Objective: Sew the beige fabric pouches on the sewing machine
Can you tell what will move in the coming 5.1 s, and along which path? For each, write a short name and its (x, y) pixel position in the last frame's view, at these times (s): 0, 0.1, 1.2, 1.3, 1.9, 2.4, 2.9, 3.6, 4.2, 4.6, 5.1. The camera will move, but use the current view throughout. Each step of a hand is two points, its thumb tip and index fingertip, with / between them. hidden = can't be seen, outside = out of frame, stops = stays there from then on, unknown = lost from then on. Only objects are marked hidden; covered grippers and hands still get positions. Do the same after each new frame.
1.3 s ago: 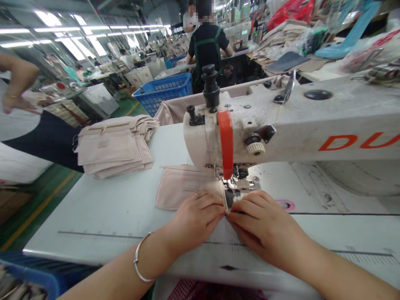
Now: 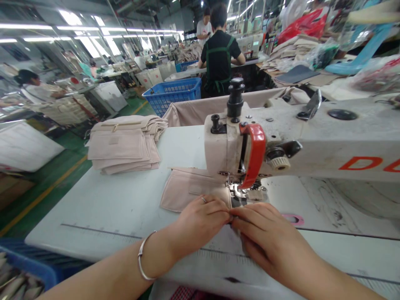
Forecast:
beige fabric zipper pouch: (194, 191) (194, 191) (195, 170) (195, 170) (189, 211) (194, 226) (197, 231) (220, 226) (208, 224) (206, 225) (206, 222)
left hand: (229, 220)/(232, 222) (229, 220)/(233, 220) (224, 187)/(225, 188) (224, 187)/(225, 187) (220, 197)/(225, 201) (221, 194)/(227, 198) (224, 199)/(227, 206) (186, 212)/(212, 230) (216, 270)/(242, 240) (217, 272)/(238, 240) (203, 262)/(235, 234)
right hand: (247, 236)/(229, 228) (245, 236)/(230, 225) (236, 212)/(229, 195) (236, 212)/(229, 196) (238, 213)/(230, 199) (237, 221)/(223, 206) (240, 222)/(225, 205) (235, 217)/(224, 206) (234, 281)/(232, 284) (241, 289)/(233, 288) (243, 287)/(230, 280)

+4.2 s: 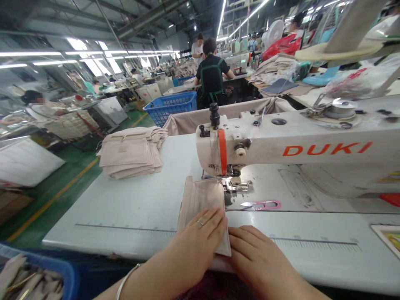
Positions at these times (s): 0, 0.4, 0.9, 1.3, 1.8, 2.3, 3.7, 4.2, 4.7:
beige fabric zipper pouch: (205, 212) (203, 213) (203, 210) (203, 205) (204, 199) (204, 202) (204, 201) (203, 191) (202, 178)
pink thread snips: (261, 205) (261, 205) (261, 205) (261, 205) (260, 205) (260, 207) (277, 208) stops
left hand: (212, 248)/(232, 222) (214, 251)/(229, 224) (202, 243)/(227, 219) (212, 235)/(226, 213) (214, 233)/(237, 220) (220, 232)/(226, 226) (221, 241)/(228, 243) (218, 224)/(224, 225) (217, 200)/(222, 201)
right hand: (227, 255)/(226, 258) (231, 255)/(226, 259) (232, 252)/(223, 253) (229, 251)/(220, 246) (264, 216)/(255, 206) (252, 228)/(243, 219) (244, 253)/(225, 242) (236, 234)/(222, 229) (230, 211)/(220, 204)

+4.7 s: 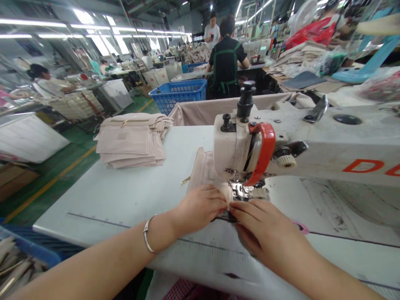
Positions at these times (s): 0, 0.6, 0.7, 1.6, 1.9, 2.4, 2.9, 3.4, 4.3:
beige fabric zipper pouch: (209, 179) (207, 163) (206, 163) (191, 182) (196, 209) (197, 211) (197, 211) (198, 205) (203, 175)
left hand: (226, 208)/(230, 209) (228, 186)/(229, 188) (227, 185)/(228, 188) (225, 194)/(228, 196) (232, 244)/(234, 218) (225, 239)/(231, 228) (229, 242)/(235, 230) (229, 234)/(236, 221) (220, 199)/(226, 196)
right hand: (241, 223)/(229, 213) (239, 209)/(231, 199) (239, 210)/(231, 199) (242, 211)/(233, 204) (246, 216)/(233, 209) (245, 220)/(235, 219) (242, 224)/(232, 221) (242, 222)/(229, 213) (251, 202)/(247, 200)

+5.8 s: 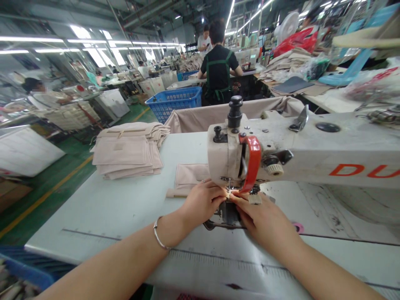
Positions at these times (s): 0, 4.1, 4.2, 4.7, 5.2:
beige fabric zipper pouch: (123, 145) (127, 189) (161, 233) (174, 260) outside
left hand: (226, 197)/(229, 198) (154, 214)/(157, 198) (173, 233)/(177, 211) (192, 228)/(193, 225) (202, 273)/(204, 249)

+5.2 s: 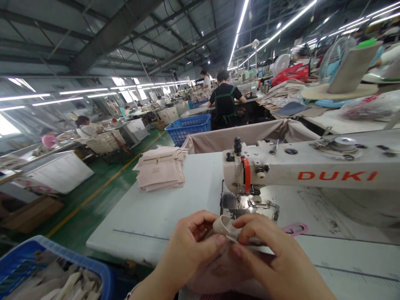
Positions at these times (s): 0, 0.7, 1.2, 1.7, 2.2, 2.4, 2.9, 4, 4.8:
beige fabric zipper pouch: (219, 258) (214, 266) (207, 207) (214, 213) (215, 213) (215, 212) (217, 213) (216, 207) (215, 204)
left hand: (226, 238)/(225, 228) (219, 232)/(219, 229) (230, 193)/(230, 192) (236, 209)/(242, 205) (237, 209)/(243, 208) (237, 209)/(243, 206) (244, 241)/(244, 212) (239, 222)/(247, 217) (240, 227)/(248, 228)
right hand: (242, 244)/(243, 248) (246, 252)/(238, 257) (240, 223)/(231, 219) (252, 231)/(237, 221) (249, 230)/(239, 226) (251, 230)/(240, 224) (274, 229)/(250, 220) (250, 234)/(245, 237) (255, 232)/(247, 231)

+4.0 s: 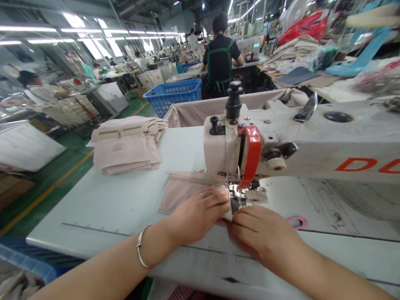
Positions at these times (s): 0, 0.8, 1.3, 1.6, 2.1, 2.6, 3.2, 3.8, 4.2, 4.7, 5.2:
beige fabric zipper pouch: (195, 196) (195, 193) (195, 181) (196, 173) (195, 169) (215, 247) (208, 233) (207, 229) (206, 225) stops
left hand: (223, 216)/(234, 209) (224, 222)/(233, 222) (221, 208)/(230, 209) (222, 194)/(228, 196) (221, 186)/(225, 188) (221, 213)/(231, 206) (191, 209)/(192, 197) outside/(229, 288) (216, 273)/(223, 276) (223, 289)/(232, 287) unknown
right hand: (235, 231)/(229, 233) (242, 228)/(232, 227) (240, 217)/(228, 210) (237, 212)/(229, 202) (237, 212)/(229, 203) (241, 217)/(227, 206) (239, 216)/(226, 206) outside/(235, 290) (243, 292)/(235, 287) outside (248, 293)/(231, 282)

